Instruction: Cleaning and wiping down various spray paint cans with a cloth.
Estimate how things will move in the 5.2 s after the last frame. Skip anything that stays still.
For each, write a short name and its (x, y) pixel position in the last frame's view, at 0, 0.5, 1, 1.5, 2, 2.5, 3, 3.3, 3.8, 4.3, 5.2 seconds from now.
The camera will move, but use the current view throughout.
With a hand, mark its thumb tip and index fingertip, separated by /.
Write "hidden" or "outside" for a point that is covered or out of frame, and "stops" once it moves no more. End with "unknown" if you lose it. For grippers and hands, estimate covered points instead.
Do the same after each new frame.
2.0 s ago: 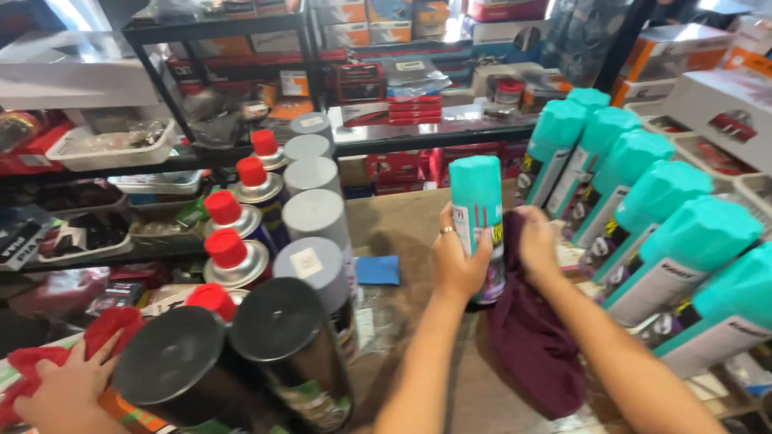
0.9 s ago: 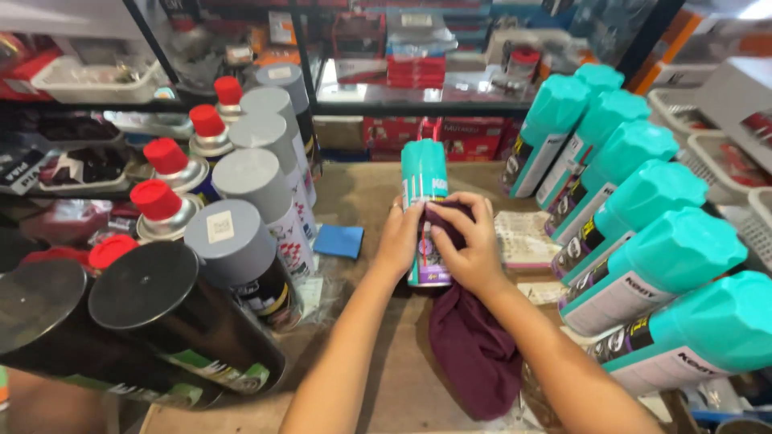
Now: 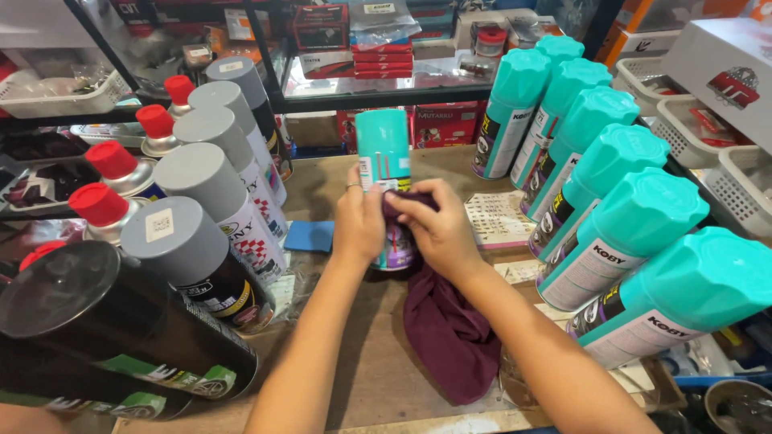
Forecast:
teal spray can: (387, 190) (383, 190) (375, 189) (364, 188) (358, 189) (422, 195) (416, 196) stops
left hand: (379, 187)/(366, 162) (381, 196)/(357, 162) (377, 187)/(352, 168) (379, 176)/(347, 177) (368, 175)/(340, 176) (437, 220)/(400, 160) (432, 213)/(392, 160) (433, 212)/(391, 158) (432, 207)/(390, 157) stops
right hand: (398, 215)/(388, 200) (402, 213)/(394, 196) (389, 229)/(418, 245) (386, 236)/(397, 232) (378, 245)/(376, 231) (440, 184)/(442, 154) (437, 195)/(429, 178) (440, 193)/(434, 179) (431, 199)/(435, 185) (429, 200)/(435, 168) (426, 197)/(427, 181)

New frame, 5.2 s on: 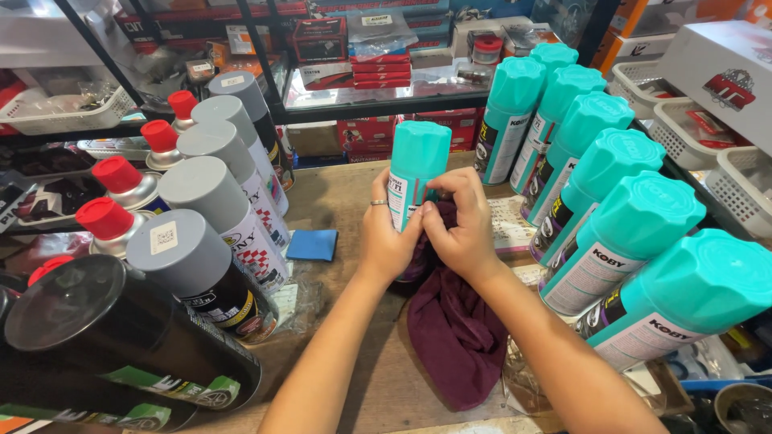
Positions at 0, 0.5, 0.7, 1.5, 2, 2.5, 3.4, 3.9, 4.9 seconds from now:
teal spray can: (416, 199) (413, 197) (410, 198) (406, 198) (408, 196) (404, 198) (399, 196) (387, 196) (385, 194)
left hand: (429, 207)/(393, 164) (428, 209)/(392, 166) (425, 207)/(388, 165) (423, 210)/(383, 167) (422, 212)/(383, 172) (421, 215)/(379, 172) (423, 211)/(375, 172) (393, 203)/(363, 171) (400, 197)/(364, 174)
right hand: (426, 200)/(427, 184) (423, 202)/(429, 190) (425, 204)/(426, 190) (422, 209)/(412, 187) (423, 209)/(422, 195) (424, 215)/(435, 210) (426, 210)/(407, 186) (414, 220)/(399, 191) (401, 232)/(405, 219)

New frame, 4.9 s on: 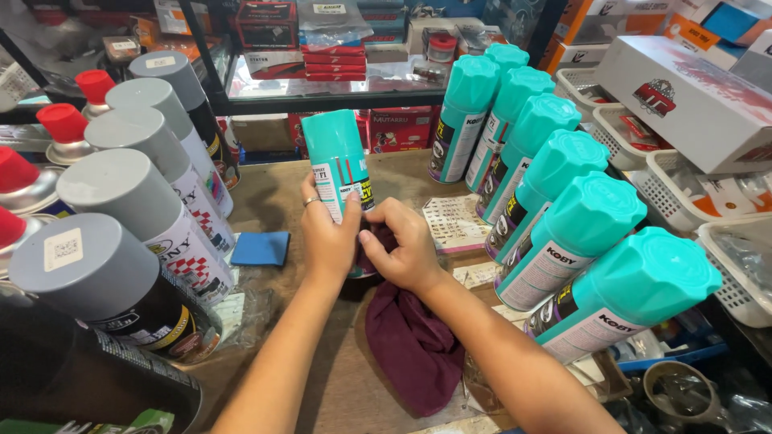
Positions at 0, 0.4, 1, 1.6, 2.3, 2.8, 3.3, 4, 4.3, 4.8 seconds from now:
teal spray can: (343, 193) (342, 191) (345, 191) (361, 196) (380, 204) (367, 204) (386, 208) (379, 204) stops
maroon cloth: (414, 335) (416, 335) (417, 338) (415, 325) stops
left hand: (359, 196)/(320, 171) (359, 193)/(320, 170) (369, 201)/(324, 170) (383, 210)/(337, 166) (370, 198)/(363, 171) (354, 177)/(350, 173) (384, 203)/(373, 168) (378, 197)/(369, 175) (382, 200)/(368, 175) (381, 206)/(364, 165)
right hand: (361, 233)/(365, 218) (356, 236)/(367, 239) (357, 237)/(376, 240) (387, 226)/(401, 207) (389, 193)/(413, 175) (363, 202)/(391, 168) (394, 184)/(417, 149) (380, 210)/(393, 169) (387, 202)/(393, 169) (387, 203)/(392, 170)

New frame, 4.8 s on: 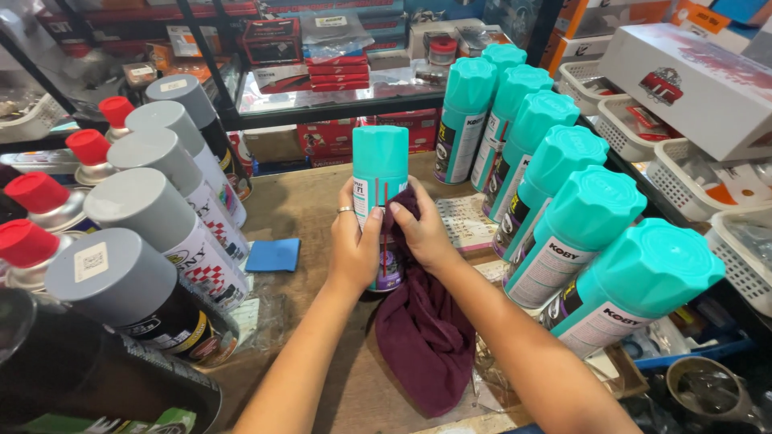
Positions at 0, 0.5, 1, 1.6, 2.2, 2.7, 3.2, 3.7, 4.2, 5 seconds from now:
left hand: (379, 211)/(362, 173) (364, 202)/(352, 177) (365, 204)/(354, 177) (372, 207)/(355, 177) (384, 212)/(355, 175) (385, 214)/(352, 177) (386, 215)/(354, 175) (388, 213)/(357, 172) (387, 211)/(358, 172) (370, 210)/(356, 174)
right hand: (386, 208)/(391, 175) (375, 226)/(383, 176) (372, 221)/(383, 175) (393, 203)/(384, 177) (392, 205)/(387, 180) (393, 204)/(389, 177) (397, 207)/(394, 180) (398, 207)/(394, 179) (398, 205)/(389, 181) (376, 213)/(388, 177)

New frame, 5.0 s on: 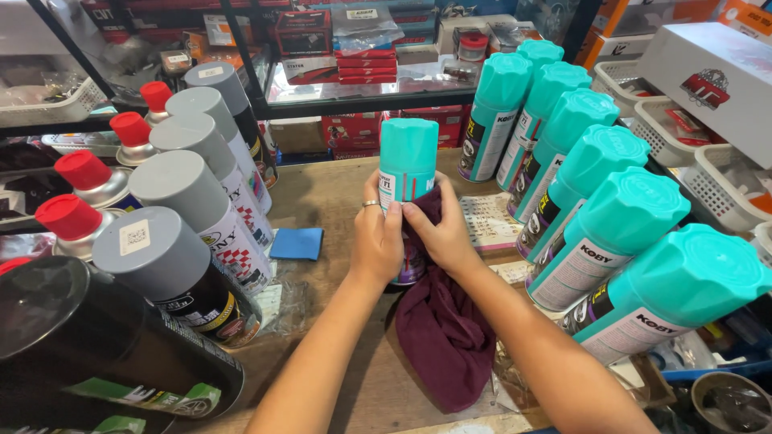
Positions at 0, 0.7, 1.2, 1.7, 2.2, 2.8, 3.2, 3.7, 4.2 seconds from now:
teal spray can: (407, 199) (392, 199) (391, 203) (402, 200) (405, 199) (392, 199) (398, 198) (397, 200) (392, 195)
left hand: (398, 204)/(385, 167) (367, 193)/(375, 167) (365, 183)/(373, 185) (381, 187)/(384, 168) (385, 197)/(384, 162) (364, 195)/(373, 168) (373, 198)/(377, 165) (372, 195)/(377, 164) (363, 189)/(372, 166)
right hand: (403, 207)/(416, 171) (402, 198)/(404, 167) (403, 199)/(398, 180) (406, 190)/(408, 172) (413, 180)/(407, 177) (386, 211)/(397, 172) (393, 202)/(402, 177) (386, 203)/(400, 178) (386, 220)/(399, 168)

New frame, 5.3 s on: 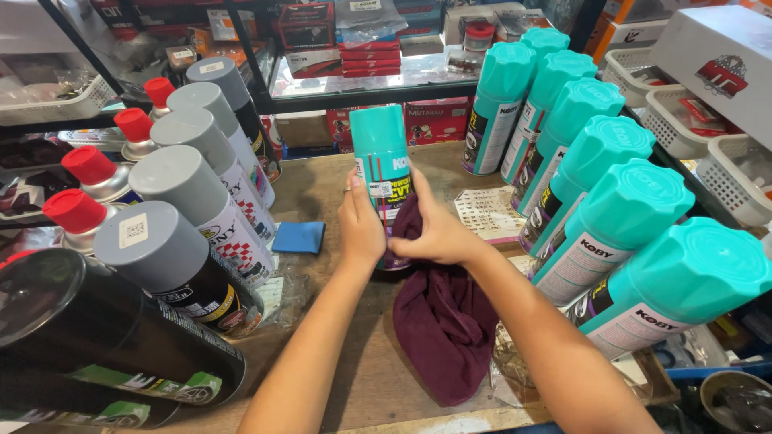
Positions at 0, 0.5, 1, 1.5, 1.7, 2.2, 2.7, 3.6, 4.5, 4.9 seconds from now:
teal spray can: (385, 187) (373, 185) (371, 194) (363, 198) (362, 198) (362, 197) (360, 197) (363, 197) (412, 200) (375, 185)
maroon cloth: (443, 313) (439, 317) (438, 314) (436, 313) (436, 314) (437, 322) (438, 324) (438, 326) (459, 298) (450, 328)
left hand: (354, 176)/(372, 163) (344, 172)/(359, 174) (345, 177)/(363, 183) (342, 182)/(363, 195) (340, 181)/(362, 194) (339, 180)/(361, 193) (339, 182)/(356, 193) (366, 178)/(360, 195) (413, 217)/(393, 170) (375, 183)/(360, 163)
right hand: (389, 250)/(403, 160) (367, 257)/(396, 163) (380, 255)/(397, 172) (377, 237)/(388, 172) (383, 247)/(377, 184) (379, 246)/(367, 187) (379, 244)/(369, 189) (369, 245)/(369, 185) (473, 156)/(490, 150) (385, 215)/(418, 198)

